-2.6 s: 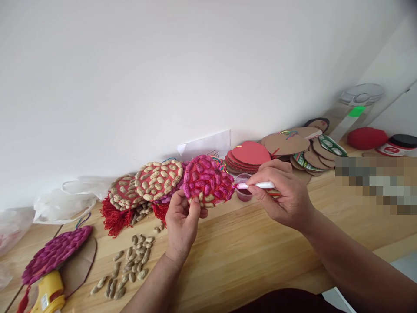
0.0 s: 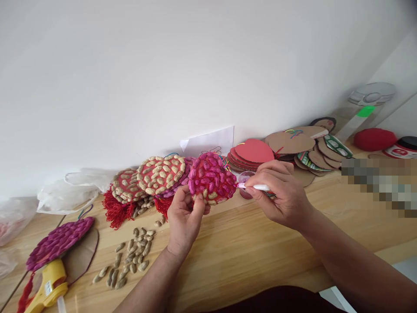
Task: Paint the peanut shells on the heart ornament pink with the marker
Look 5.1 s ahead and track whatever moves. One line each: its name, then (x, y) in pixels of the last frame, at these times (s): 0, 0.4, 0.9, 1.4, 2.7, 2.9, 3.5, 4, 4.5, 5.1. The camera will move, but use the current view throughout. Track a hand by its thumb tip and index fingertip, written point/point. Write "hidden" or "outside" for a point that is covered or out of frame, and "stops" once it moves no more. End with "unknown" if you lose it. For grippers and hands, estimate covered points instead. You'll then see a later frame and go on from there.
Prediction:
white marker with pink tip: (253, 186) (252, 188) (258, 177) (264, 173) (265, 174) (261, 176) (263, 171) (265, 172) (259, 178) (261, 179)
right hand: (250, 186)/(250, 189) (250, 188)/(250, 190) (258, 177)/(257, 179) (263, 172)/(262, 174) (266, 170)/(265, 171) (261, 173)/(259, 174) (263, 169)/(261, 169) (265, 170)/(263, 171) (260, 178)/(258, 178) (259, 179)/(259, 180)

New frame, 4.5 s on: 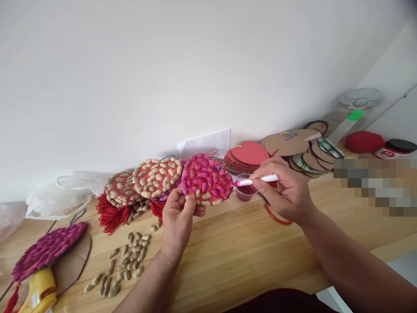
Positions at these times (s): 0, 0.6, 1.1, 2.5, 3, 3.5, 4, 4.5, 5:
white marker with pink tip: (255, 181) (256, 181) (251, 188) (266, 177) (258, 185) (258, 186) (263, 178) (268, 175) (270, 173)
right hand: (256, 181)/(254, 181) (255, 181)/(254, 182) (249, 188)/(248, 190) (267, 176)/(264, 177) (257, 187)/(255, 186) (256, 186)/(255, 188) (261, 180)/(259, 179) (271, 174)/(267, 175) (273, 171)/(268, 173)

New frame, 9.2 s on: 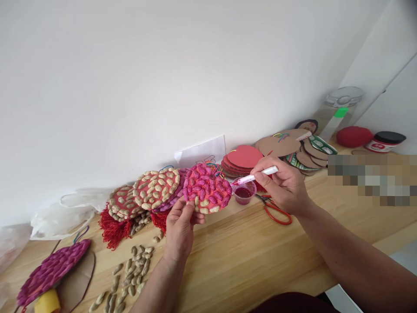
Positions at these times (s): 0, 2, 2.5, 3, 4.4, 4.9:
pink peanut shell heart ornament: (207, 188) hidden (212, 188) (199, 185) stops
white marker with pink tip: (255, 176) hidden hidden (233, 204) (229, 197) (229, 196)

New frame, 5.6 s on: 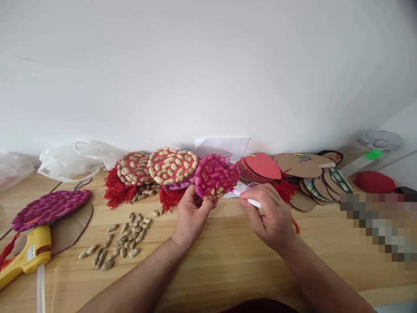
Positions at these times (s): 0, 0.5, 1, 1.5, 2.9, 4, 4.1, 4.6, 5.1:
white marker with pink tip: (248, 199) (244, 199) (250, 195) (243, 201) (243, 200) (250, 196) (246, 198) (252, 190) (252, 193)
right hand: (246, 201)/(242, 199) (244, 202)/(240, 202) (249, 198)/(246, 196) (242, 204)/(237, 203) (245, 202)/(242, 203) (249, 198)/(246, 197) (248, 199)/(245, 198) (253, 193)/(251, 193) (252, 196)/(249, 194)

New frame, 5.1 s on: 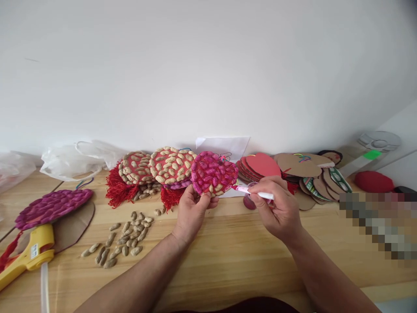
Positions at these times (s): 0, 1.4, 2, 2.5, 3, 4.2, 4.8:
white marker with pink tip: (253, 192) (254, 188) (251, 192) (262, 188) (263, 187) (267, 189) (246, 201)
right hand: (253, 195)/(250, 193) (254, 191)/(252, 190) (253, 194)/(249, 193) (263, 189)/(261, 188) (260, 184)/(261, 187) (267, 187)/(266, 189) (244, 202)/(243, 202)

